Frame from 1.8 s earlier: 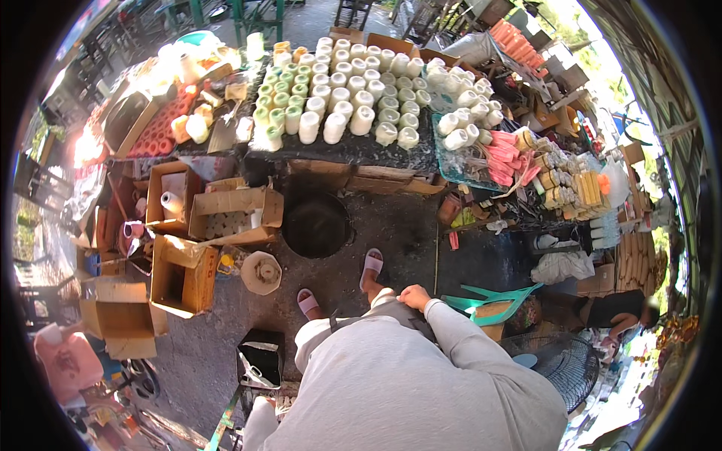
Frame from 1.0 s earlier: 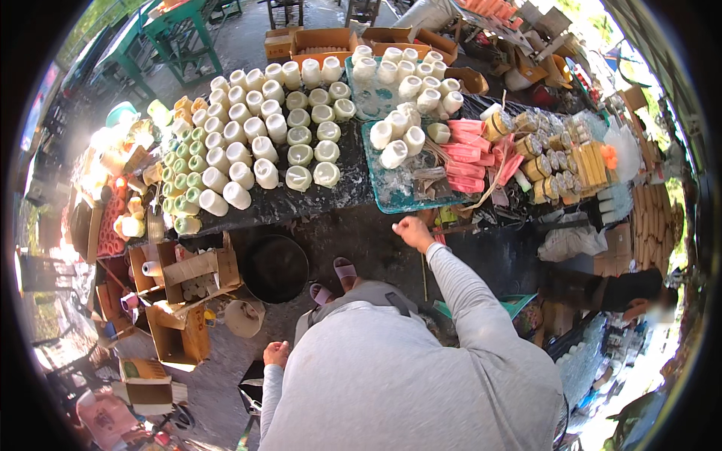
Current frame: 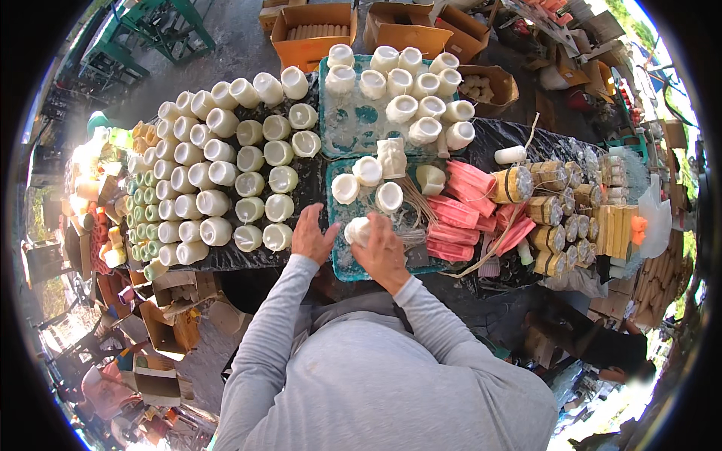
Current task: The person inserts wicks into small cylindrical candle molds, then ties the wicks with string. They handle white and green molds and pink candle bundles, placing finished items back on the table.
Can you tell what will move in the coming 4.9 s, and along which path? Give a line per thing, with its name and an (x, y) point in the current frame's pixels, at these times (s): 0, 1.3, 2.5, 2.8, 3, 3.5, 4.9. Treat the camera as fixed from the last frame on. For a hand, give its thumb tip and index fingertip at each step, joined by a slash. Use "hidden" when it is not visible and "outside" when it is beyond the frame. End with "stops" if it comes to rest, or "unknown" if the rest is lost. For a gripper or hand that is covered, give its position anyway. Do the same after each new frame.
white cylindrical candle mold: (359, 231) (371, 106) stops
white cylindrical candle mold: (345, 188) (347, 111) stops
white cylindrical candle mold: (368, 171) hidden (347, 139) stops
large textured white candle mold: (391, 157) (391, 157) (390, 151) (396, 156) (398, 167) (394, 146) (370, 136)
left hand: (337, 228)/(318, 206) (346, 126)/(347, 97) (356, 156)/(338, 128) (352, 156)/(337, 127) (353, 157)/(336, 127) (343, 193)/(335, 171) (356, 233)/(359, 224)
right hand: (357, 241)/(371, 211) (356, 184)/(357, 161) (381, 161)/(398, 137) (391, 164)/(403, 135) (391, 174)/(404, 150) (386, 153)/(399, 138) (423, 216)/(427, 220)

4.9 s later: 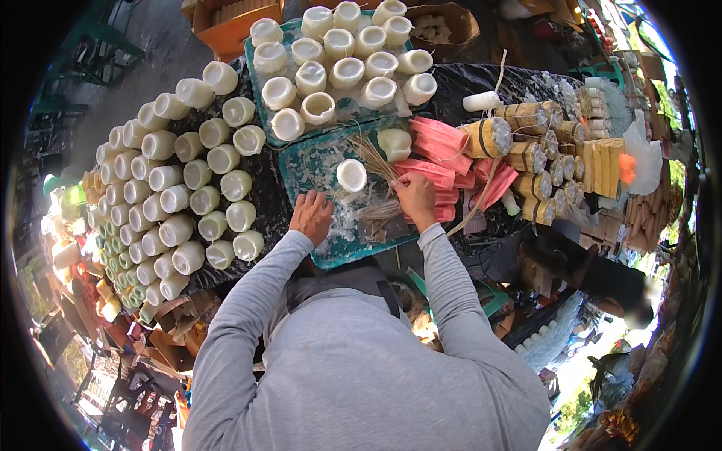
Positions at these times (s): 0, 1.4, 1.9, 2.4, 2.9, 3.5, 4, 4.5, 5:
large textured white candle mold: (318, 109) (309, 106) (303, 111) (340, 152) (342, 234) (315, 230) (320, 239) (328, 245) (330, 248)
left hand: (327, 216)/(327, 207) (323, 113)/(320, 109) (313, 122)/(304, 117) (327, 165)/(323, 147) (360, 274)/(351, 213) (324, 251)/(309, 242) (320, 255)/(309, 246) (328, 260)/(312, 250) (331, 262)/(315, 252)
right hand: (394, 182)/(399, 185) (399, 225)/(394, 226) (401, 218)/(397, 220) (391, 200)/(390, 161) (360, 264)/(345, 217) (382, 280)/(377, 268) (372, 284)/(371, 281) (358, 283)/(354, 276) (350, 281)/(359, 285)

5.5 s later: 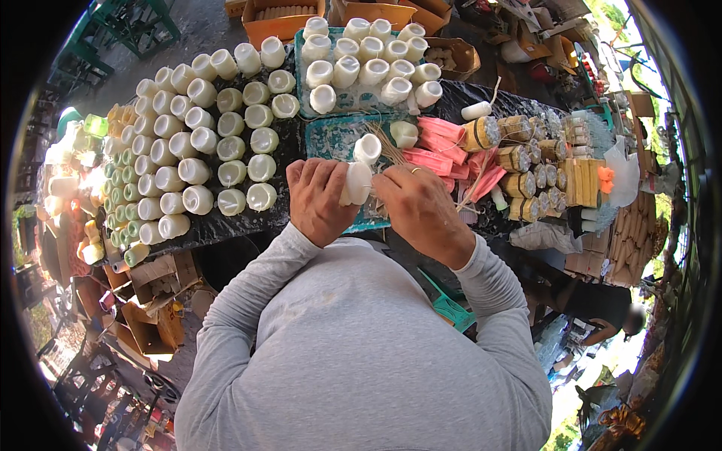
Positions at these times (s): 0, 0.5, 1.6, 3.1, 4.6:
left hand: (353, 193)/(350, 165) (356, 190)/(353, 160) (351, 188)/(346, 159) (328, 154)/(323, 144) (343, 164)/(331, 138)
right hand: (384, 198)/(384, 194) (372, 191)/(373, 188) (380, 191)/(381, 190) (389, 198)/(390, 186) (375, 212)/(369, 206)

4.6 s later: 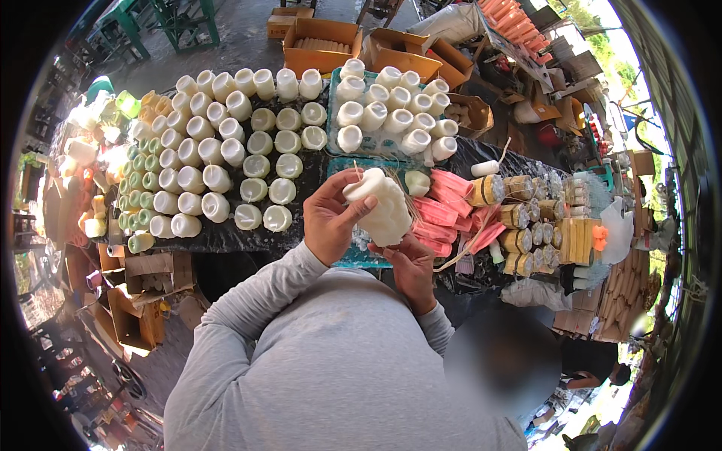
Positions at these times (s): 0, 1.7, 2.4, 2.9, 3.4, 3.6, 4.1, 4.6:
large textured white candle mold: (379, 206) (382, 133) (372, 137) stops
small white figurine candle: (430, 155) (430, 155) (430, 155) (430, 155) (427, 151) (437, 170) (391, 230) (435, 223)
left hand: (370, 200)/(362, 176) (375, 160)/(365, 157) (350, 212)/(341, 206) (340, 248)/(339, 237) (332, 254)/(329, 244) (336, 252)/(331, 242) (381, 234)/(380, 226) (424, 225)/(422, 223)
right hand: (387, 249)/(383, 243) (378, 152)/(382, 127) (370, 148)/(375, 131) (418, 188)/(425, 184) (420, 159)/(427, 162) (427, 182)/(437, 181) (384, 253)/(397, 246) (428, 241)/(422, 229)

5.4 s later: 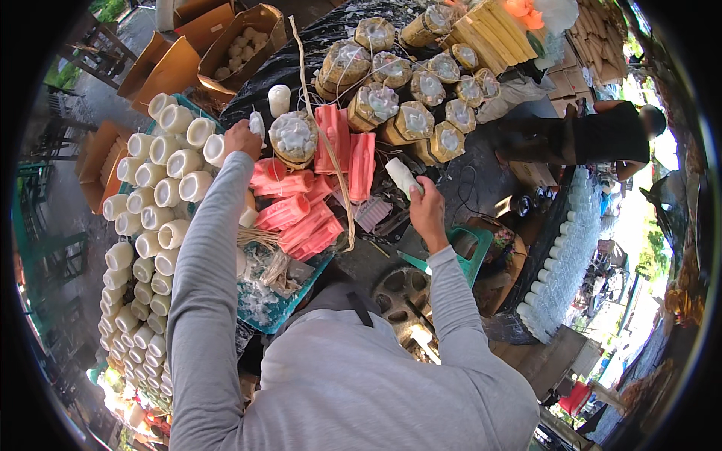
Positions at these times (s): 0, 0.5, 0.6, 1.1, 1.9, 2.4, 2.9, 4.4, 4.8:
slim green and white candle mold: (403, 178) (308, 274) (272, 315) (244, 350) (207, 288) stops
left hand: (256, 131)/(250, 126) (314, 307)/(294, 262) (299, 321)/(282, 286) (262, 351)/(244, 339) (280, 360)/(267, 356) (268, 358)/(261, 357) (252, 340)/(259, 328) (303, 281)/(287, 275) (308, 288)/(296, 283)
right hand: (409, 187)/(418, 175) (343, 267)/(316, 256) (308, 296)/(286, 282) (261, 351)/(250, 338) (249, 277)/(239, 262) (272, 276)/(276, 268) (263, 355)/(245, 340) (327, 242)/(320, 226) (298, 212)/(288, 197)

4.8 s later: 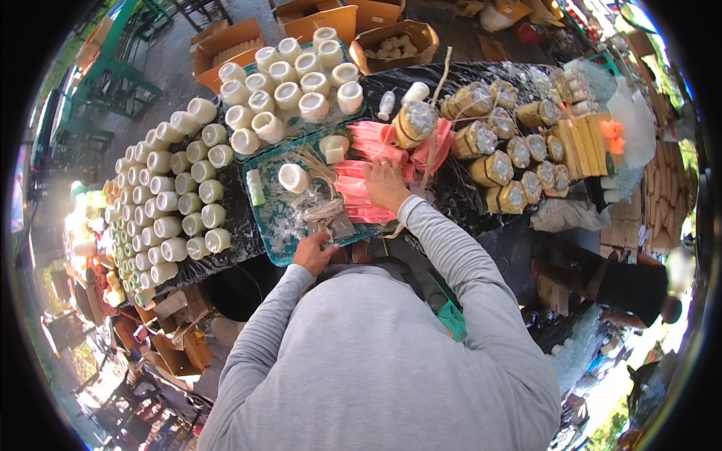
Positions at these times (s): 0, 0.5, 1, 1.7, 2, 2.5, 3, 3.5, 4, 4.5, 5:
bunch of long pink candle molds: (359, 194) (359, 194) (359, 194) (374, 194) (370, 198) (376, 198) (375, 210) (380, 224) (348, 224) (333, 227) (333, 227)
left hand: (336, 247)/(328, 239) (349, 243)/(341, 238) (327, 237)/(319, 233) (373, 229)/(374, 230) (379, 214)/(385, 215) (375, 211)/(376, 208) (369, 198)/(377, 196) (375, 223)/(383, 223) (347, 232)/(361, 199) (317, 227)/(347, 208) (305, 223)/(354, 203)
right hand: (372, 184)/(372, 168) (396, 188)/(392, 168) (389, 206)/(372, 174) (387, 192)/(387, 152) (387, 208)/(389, 183) (387, 215)/(388, 184) (380, 202)/(377, 197) (405, 207)/(395, 200) (355, 222)/(358, 220) (364, 239)/(370, 233) (353, 252)/(370, 229)

